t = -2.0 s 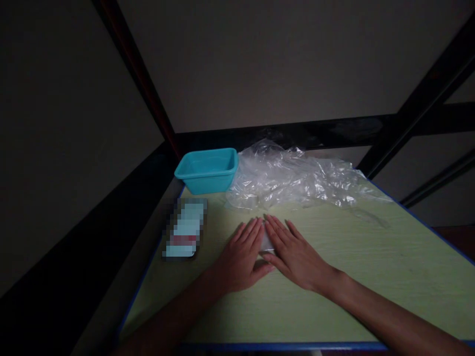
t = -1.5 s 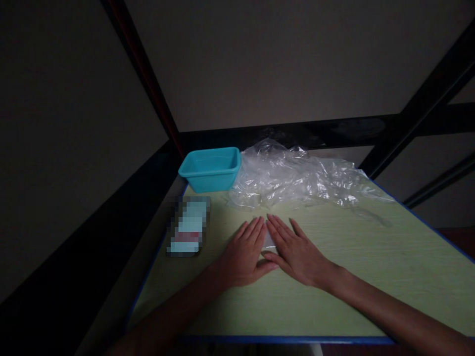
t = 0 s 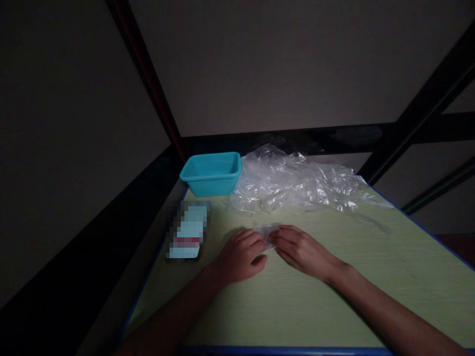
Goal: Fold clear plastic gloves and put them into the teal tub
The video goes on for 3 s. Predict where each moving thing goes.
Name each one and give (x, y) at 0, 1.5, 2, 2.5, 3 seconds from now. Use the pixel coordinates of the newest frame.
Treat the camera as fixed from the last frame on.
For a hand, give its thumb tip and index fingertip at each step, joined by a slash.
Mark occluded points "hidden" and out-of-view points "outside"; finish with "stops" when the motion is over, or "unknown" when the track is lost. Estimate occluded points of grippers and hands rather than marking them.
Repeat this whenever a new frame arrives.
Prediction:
folded clear plastic glove: (267, 236) (274, 243) (275, 257) (270, 232) (272, 235)
left hand: (263, 255)/(265, 252) (264, 231)/(257, 235) (273, 255)/(265, 263) (268, 236)/(264, 242) (271, 239)/(264, 246)
right hand: (276, 246)/(270, 250) (275, 240)/(274, 237) (274, 252)/(276, 252) (272, 241)/(272, 232) (270, 246)/(272, 233)

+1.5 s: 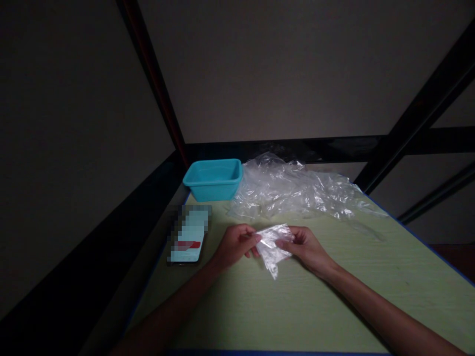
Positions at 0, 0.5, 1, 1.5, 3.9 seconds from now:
folded clear plastic glove: (272, 247) (274, 261) (269, 237) (271, 239) (338, 200)
teal plastic tub: (214, 179) (214, 179) (214, 179) (214, 179) (246, 185)
left hand: (263, 236)/(257, 240) (272, 259)/(264, 267) (267, 241)/(263, 247) (270, 243)/(263, 250) (213, 200)/(212, 185)
right hand: (274, 244)/(272, 242) (273, 256)/(274, 256) (271, 245)/(271, 237) (269, 250)/(271, 238) (332, 207)/(335, 204)

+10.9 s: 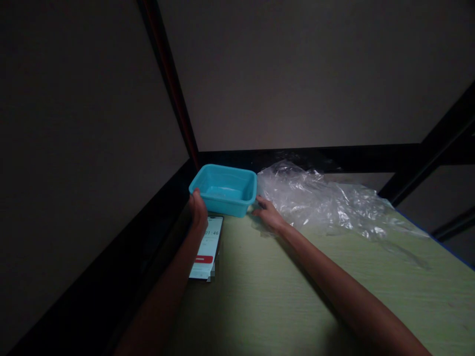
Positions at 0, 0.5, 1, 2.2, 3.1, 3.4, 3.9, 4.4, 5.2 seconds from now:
unfolded clear plastic glove: hidden hidden (368, 216) (334, 317) (305, 317) (310, 313) (306, 312) (308, 315) (303, 313)
left hand: (193, 186)/(201, 190) (192, 190)/(198, 189) (196, 189)/(184, 184) (259, 236)/(258, 226) (302, 316)/(296, 269) (293, 310)/(288, 264) (288, 307)/(282, 260) (282, 298)/(291, 265) (281, 301)/(285, 268)
right hand: (251, 213)/(245, 197) (254, 221)/(246, 207) (349, 238)/(336, 226) (320, 269)/(299, 263) (325, 310)/(306, 297) (348, 298)/(339, 282) (376, 287)/(372, 273) (314, 305)/(299, 266) (316, 316)/(327, 277)

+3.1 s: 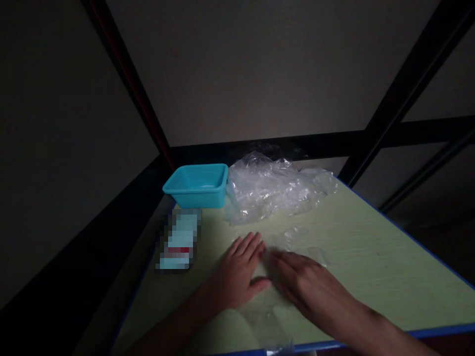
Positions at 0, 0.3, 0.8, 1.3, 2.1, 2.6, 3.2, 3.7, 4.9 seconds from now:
left hand: (271, 282)/(267, 246) (264, 280)/(261, 242) (261, 278)/(256, 240) (254, 272)/(262, 243) (254, 274)/(258, 247) (271, 272)/(268, 241) (303, 269)/(296, 242) (274, 264)/(272, 240) (250, 263)/(245, 235)
right hand: (286, 273)/(272, 266) (303, 260)/(299, 250) (320, 246)/(320, 237) (272, 268)/(262, 240) (280, 279)/(292, 248) (297, 281)/(308, 250) (305, 277)/(307, 250) (304, 277)/(308, 250) (303, 277)/(307, 245)

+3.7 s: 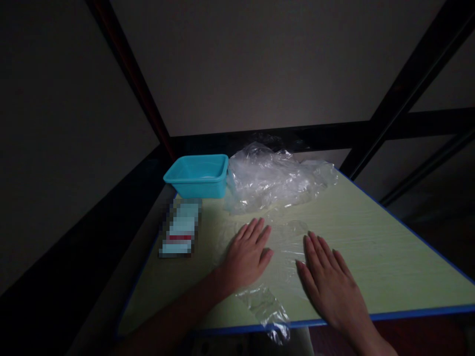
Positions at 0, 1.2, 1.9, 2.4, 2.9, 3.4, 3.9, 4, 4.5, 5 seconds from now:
left hand: (271, 251)/(270, 229) (248, 250)/(244, 225) (261, 253)/(261, 231) (280, 266)/(275, 237) (267, 268)/(261, 238) (253, 267)/(249, 238) (249, 259)/(246, 232) (247, 250)/(245, 228) (245, 249)/(243, 227) unknown
right hand: (300, 263)/(305, 239) (299, 263)/(305, 233) (301, 255)/(287, 221) (284, 259)/(272, 233) (273, 255)/(276, 232) (272, 256)/(274, 230) (274, 250)/(265, 223) (264, 244)/(248, 221) (256, 240)/(254, 217) (273, 234)/(269, 211)

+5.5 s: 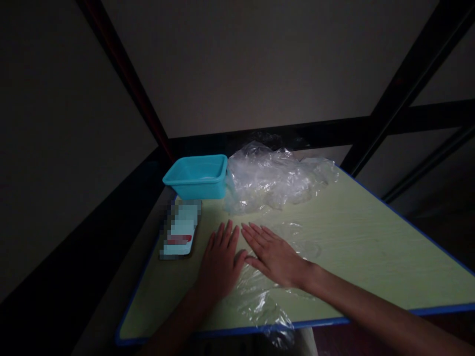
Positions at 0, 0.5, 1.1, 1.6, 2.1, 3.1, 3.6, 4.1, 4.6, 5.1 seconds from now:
unfolded clear plastic glove: (266, 275) (267, 267) (269, 268) (270, 272) (267, 291) (268, 276) (267, 274) (266, 273) (266, 258) (268, 258)
pile of clear plastic gloves: (275, 178) (275, 178) (275, 178) (275, 178) (275, 178) (278, 171) stops
left hand: (242, 249)/(238, 228) (241, 250)/(237, 228) (255, 258)/(259, 233) (260, 277)/(264, 246) (264, 274)/(251, 241) (275, 251)/(267, 225) unknown
right hand: (244, 260)/(240, 231) (272, 232)/(272, 212) (279, 214)/(268, 215) (259, 203)/(245, 199) (265, 202)/(248, 196) (241, 170)/(241, 172) (293, 143)/(291, 142) (283, 196)/(279, 202) (295, 193)/(283, 190) (268, 226)/(267, 210)

